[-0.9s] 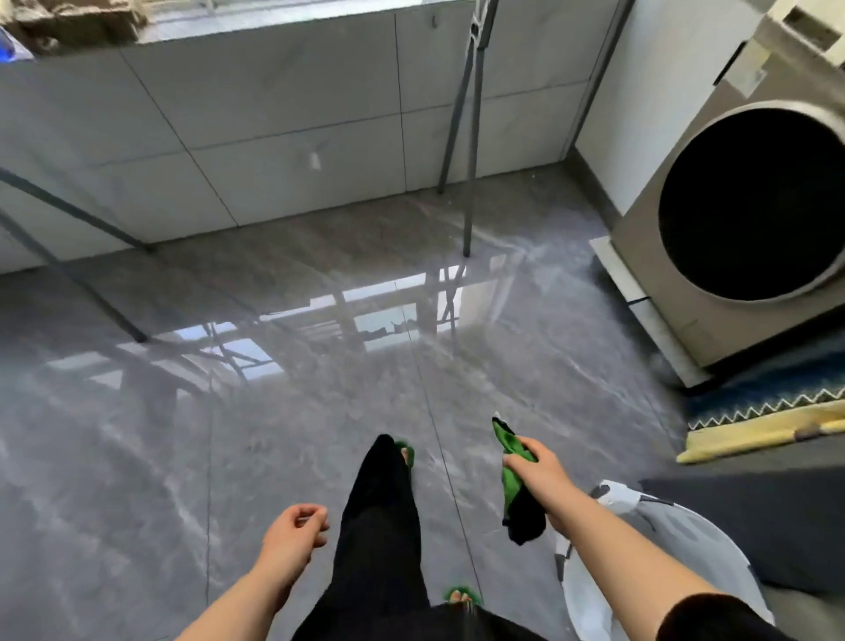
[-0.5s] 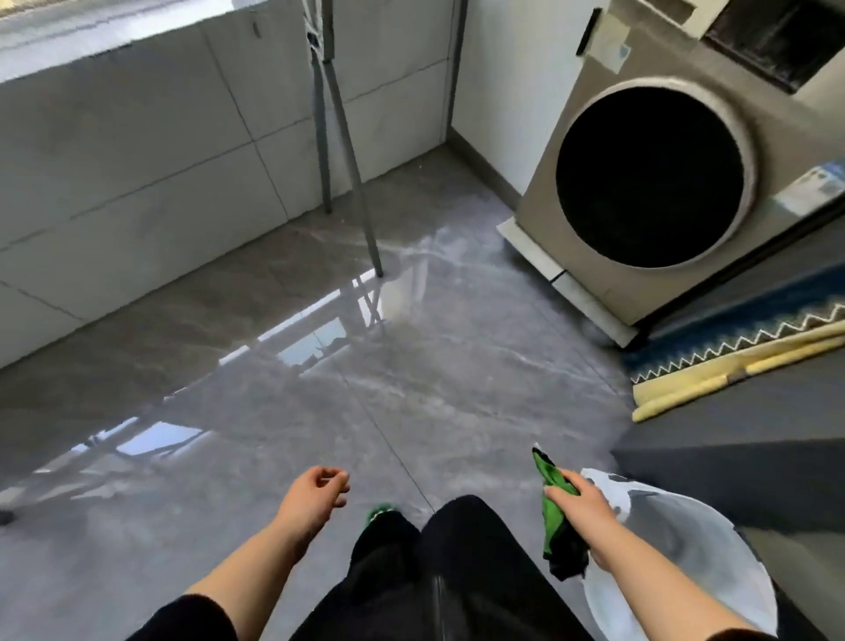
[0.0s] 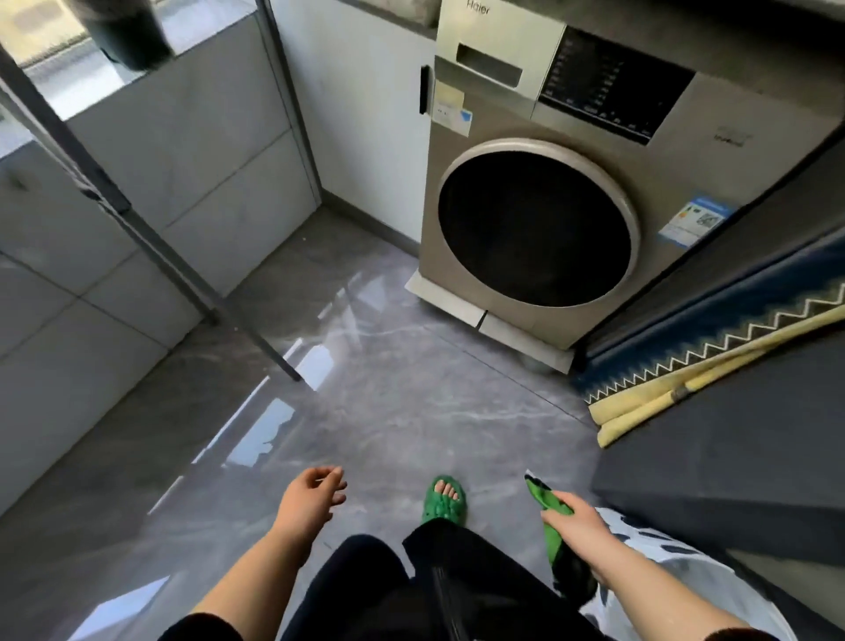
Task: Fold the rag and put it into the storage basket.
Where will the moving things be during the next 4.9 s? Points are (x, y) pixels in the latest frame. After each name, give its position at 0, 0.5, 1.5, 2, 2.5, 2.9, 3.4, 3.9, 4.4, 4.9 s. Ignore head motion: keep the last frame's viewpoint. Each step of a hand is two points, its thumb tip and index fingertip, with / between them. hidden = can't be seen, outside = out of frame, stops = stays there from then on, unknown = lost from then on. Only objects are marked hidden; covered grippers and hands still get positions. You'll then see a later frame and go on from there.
green rag with black trim: (560, 539) (463, 319) (554, 94) outside outside outside outside outside outside outside
left hand: (338, 471)/(341, 478) (304, 301)/(305, 312) (553, 100)/(550, 106) outside outside outside outside outside outside outside
right hand: (544, 517)/(542, 500) (454, 301)/(460, 292) (571, 69)/(558, 79) outside outside outside outside outside outside outside

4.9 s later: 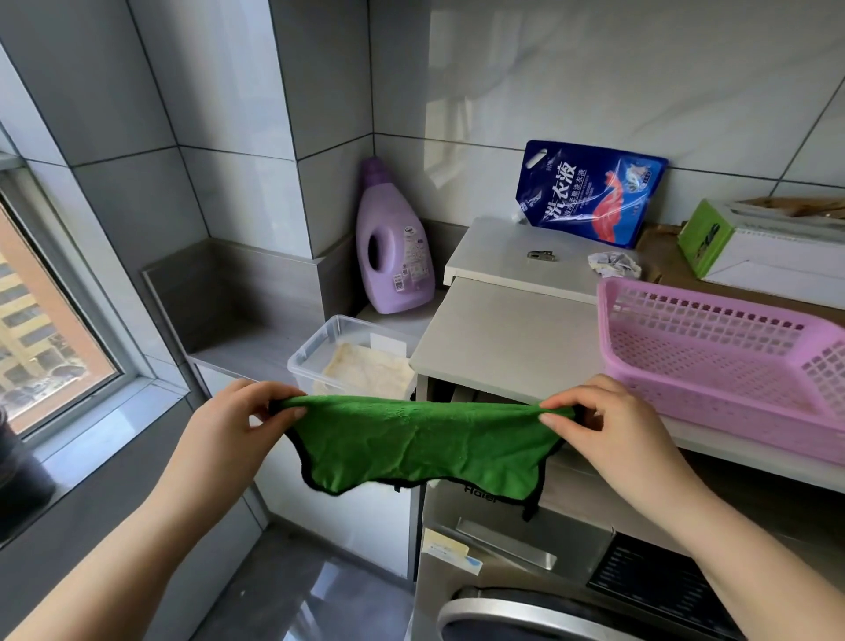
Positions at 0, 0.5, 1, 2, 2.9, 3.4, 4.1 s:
green rag with black trim: (422, 443) (418, 446) (441, 500) (428, 497) (699, 429) (722, 369) (704, 374)
left hand: (297, 412)/(306, 399) (292, 393)/(302, 393) (422, 448)/(425, 447) (416, 423)/(425, 424) (627, 340)/(638, 326) (669, 320)/(667, 318) (692, 399)/(676, 331)
right hand: (542, 420)/(539, 410) (550, 449)/(541, 429) (460, 474)/(465, 457) (482, 484)/(466, 451) (771, 372)/(740, 359) (774, 355)/(754, 349) (722, 403)/(724, 345)

